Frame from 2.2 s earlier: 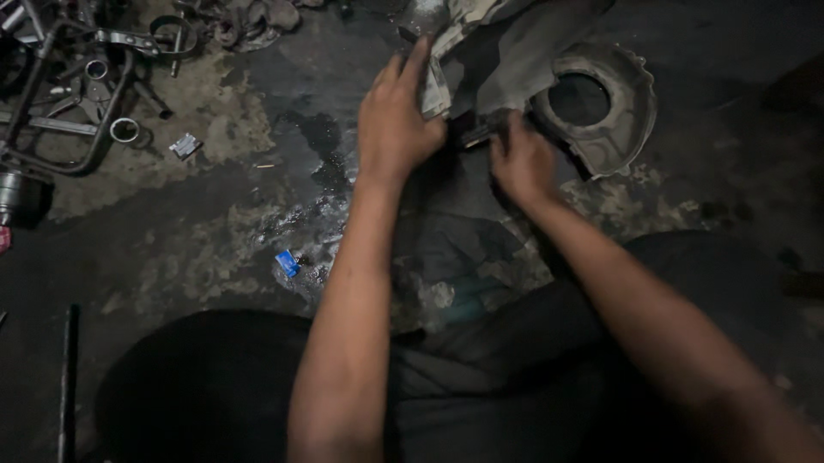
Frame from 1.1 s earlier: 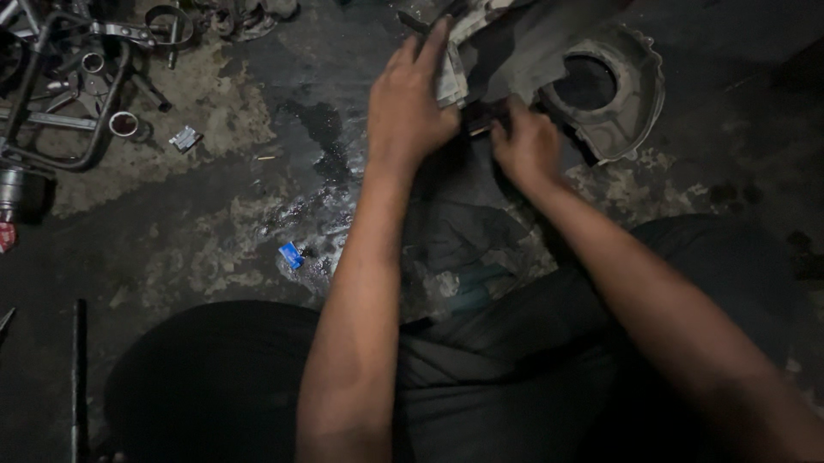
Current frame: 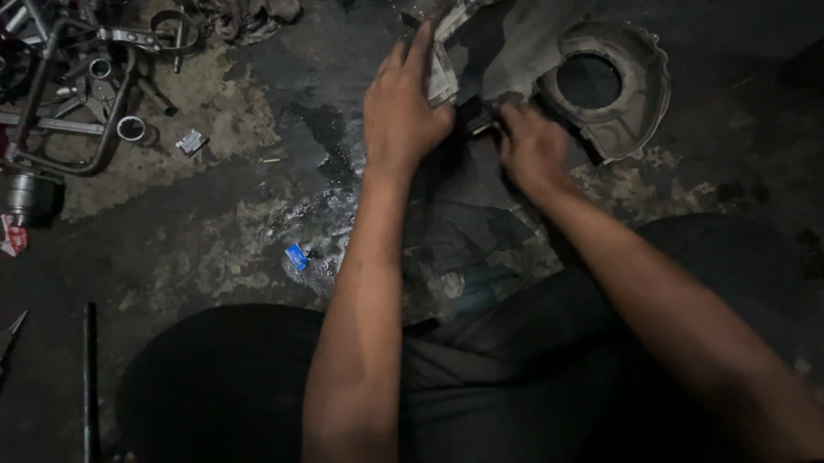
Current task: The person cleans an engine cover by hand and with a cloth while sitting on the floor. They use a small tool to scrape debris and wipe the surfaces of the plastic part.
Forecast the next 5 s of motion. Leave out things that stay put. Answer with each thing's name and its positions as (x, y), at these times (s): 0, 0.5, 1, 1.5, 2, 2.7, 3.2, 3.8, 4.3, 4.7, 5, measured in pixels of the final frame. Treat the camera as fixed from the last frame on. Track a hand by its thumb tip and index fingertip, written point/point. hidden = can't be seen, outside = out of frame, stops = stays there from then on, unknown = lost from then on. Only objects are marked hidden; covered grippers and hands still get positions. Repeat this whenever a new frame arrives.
large grey plastic engine cover: (500, 41) (495, 40) (450, 35) (466, 14) (501, 31) (540, 37) (502, 32) (524, 33) (512, 36) (515, 13) (523, 22)
small screwdriver-like scraping tool: (497, 118) (503, 119) (553, 61) (530, 84) (512, 87) (528, 93) (534, 94) (502, 97) (503, 87) (499, 85) (521, 76)
left hand: (436, 105)/(422, 18) (437, 102)/(420, 20) (398, 101)/(370, 63) (406, 99)/(385, 48) (427, 108)/(411, 60) (445, 106)/(444, 41) (447, 85)/(412, 42) (433, 86)/(436, 32) (425, 88)/(428, 24) (421, 91)/(424, 20) (426, 96)/(426, 26)
right hand: (504, 132)/(505, 107) (504, 125)/(514, 105) (554, 73)/(563, 57) (524, 83)/(527, 70) (510, 87)/(520, 80) (515, 99)/(519, 94) (532, 94)/(538, 89) (497, 99)/(505, 85) (503, 92)/(507, 85) (496, 91)/(502, 84) (513, 80)/(516, 73)

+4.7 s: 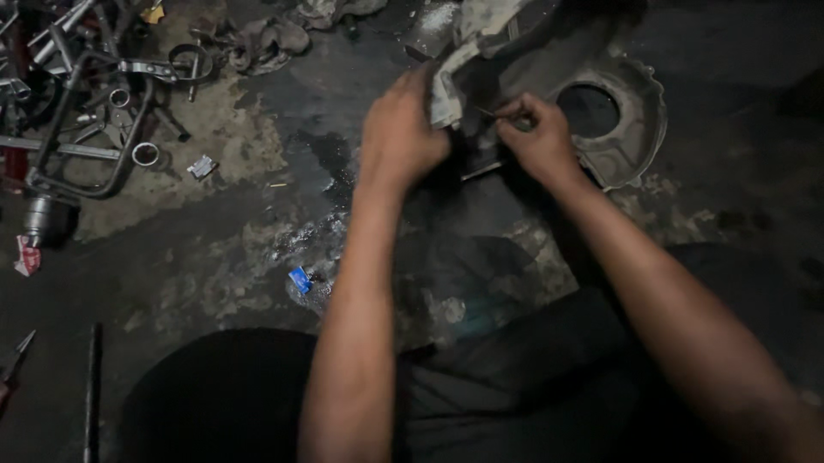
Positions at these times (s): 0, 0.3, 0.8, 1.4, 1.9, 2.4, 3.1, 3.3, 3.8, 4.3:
large grey plastic engine cover: (518, 54) (525, 62) (501, 70) (472, 112) (440, 116) stops
small screwdriver-like scraping tool: (502, 117) (523, 109) (566, 97) (589, 67) (511, 134) (484, 179) (486, 190) stops
left hand: (427, 124)/(431, 60) (432, 129)/(433, 65) (417, 125)/(401, 70) (401, 144)/(389, 147) (389, 166)/(375, 155) stops
right hand: (499, 123)/(505, 116) (516, 112)/(518, 106) (563, 94)/(570, 85) (588, 71)/(595, 62) (501, 141)/(501, 130) (472, 188)/(476, 189) (479, 196)/(480, 193) stops

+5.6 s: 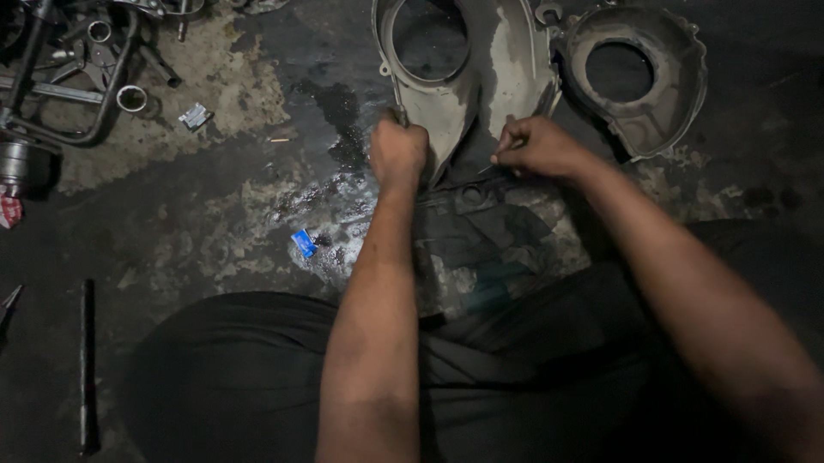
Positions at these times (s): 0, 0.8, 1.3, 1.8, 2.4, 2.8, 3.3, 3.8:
small screwdriver-like scraping tool: (497, 159) (501, 144) (499, 148) (497, 147) (495, 159) (496, 149) (497, 143) (483, 159)
right hand: (494, 158)/(503, 156) (496, 152)/(503, 154) (495, 151)/(503, 153) (494, 149)/(503, 153) (495, 154)/(502, 155) (494, 152)/(501, 152) (491, 150)/(494, 141) (484, 162)/(484, 158)

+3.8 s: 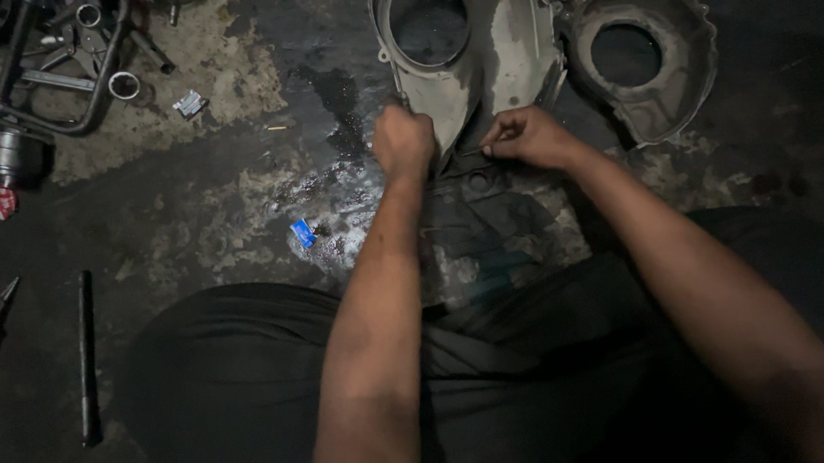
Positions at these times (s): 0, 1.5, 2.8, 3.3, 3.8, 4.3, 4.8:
right hand: (487, 150)/(486, 146) (480, 141)/(486, 149) (480, 150)/(482, 151) (481, 138)/(483, 140) (479, 135)/(482, 139) (482, 141)/(481, 141) (475, 142)/(473, 144)

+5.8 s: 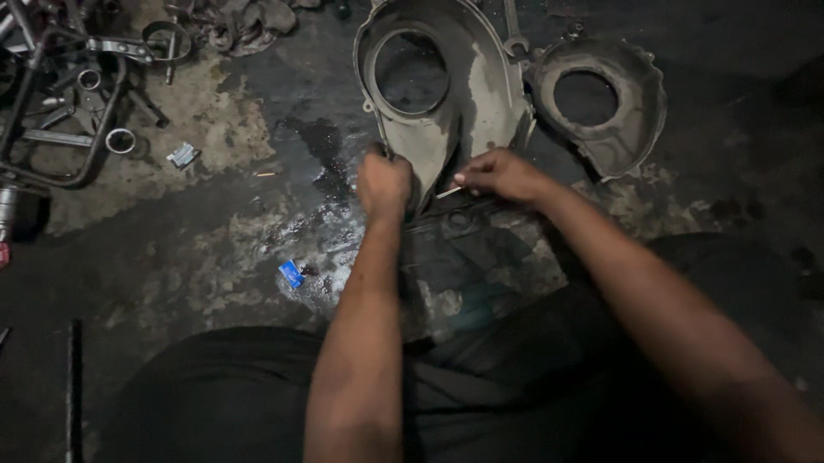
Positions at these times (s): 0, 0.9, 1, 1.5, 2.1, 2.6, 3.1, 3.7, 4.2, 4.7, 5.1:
small screwdriver-like scraping tool: (455, 189) (452, 186) (462, 191) (457, 186) (529, 151) (512, 171) (487, 169) (491, 186) hidden hidden hidden
left hand: (399, 160)/(385, 149) (398, 156)/(388, 146) (397, 155)/(387, 145) (399, 159)/(388, 147) (399, 159)/(384, 146) (400, 160)/(383, 146) (396, 155)/(384, 144) (397, 155)/(388, 143) (399, 155)/(388, 140) (403, 158)/(377, 127) (402, 157)/(367, 120)
right hand: (462, 175)/(461, 180) (457, 190)/(460, 186) (460, 195)/(460, 192) (459, 183)/(459, 181) (535, 152)/(524, 138) (512, 180)/(508, 168) (496, 168)/(492, 161) (492, 185)/(490, 177) (488, 200)/(489, 198) (490, 196)/(500, 185) (501, 181)/(504, 179)

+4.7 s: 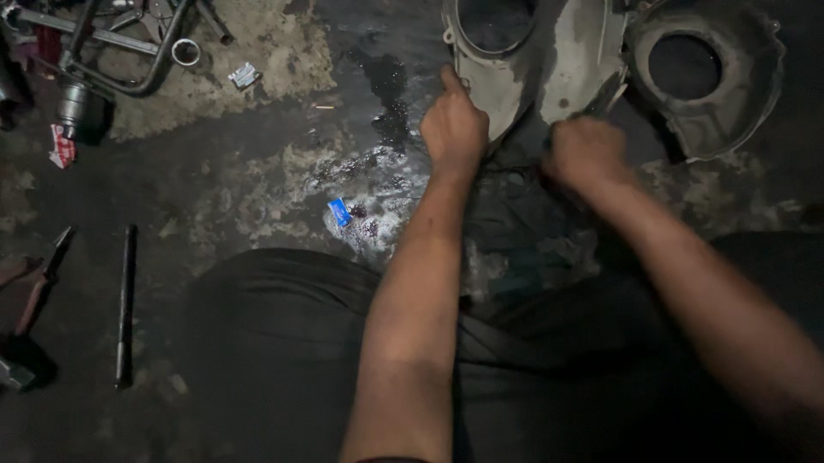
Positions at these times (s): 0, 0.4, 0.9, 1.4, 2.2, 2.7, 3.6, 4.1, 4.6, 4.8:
small screwdriver-like scraping tool: hidden hidden (550, 150) (534, 145) (532, 151) (535, 153) (535, 141) stops
left hand: (465, 108)/(443, 71) (464, 107)/(435, 61) (465, 109)/(432, 59) (463, 109)/(434, 62) (462, 106)/(448, 80) stops
right hand: (552, 161)/(564, 150) (565, 146)/(569, 144) (546, 143)/(547, 150) (542, 148)/(539, 139) (539, 149)/(534, 141) (535, 152)/(533, 147) (539, 139)/(532, 133) (539, 147)/(535, 138) (533, 148)/(525, 138) (532, 146)/(524, 140)

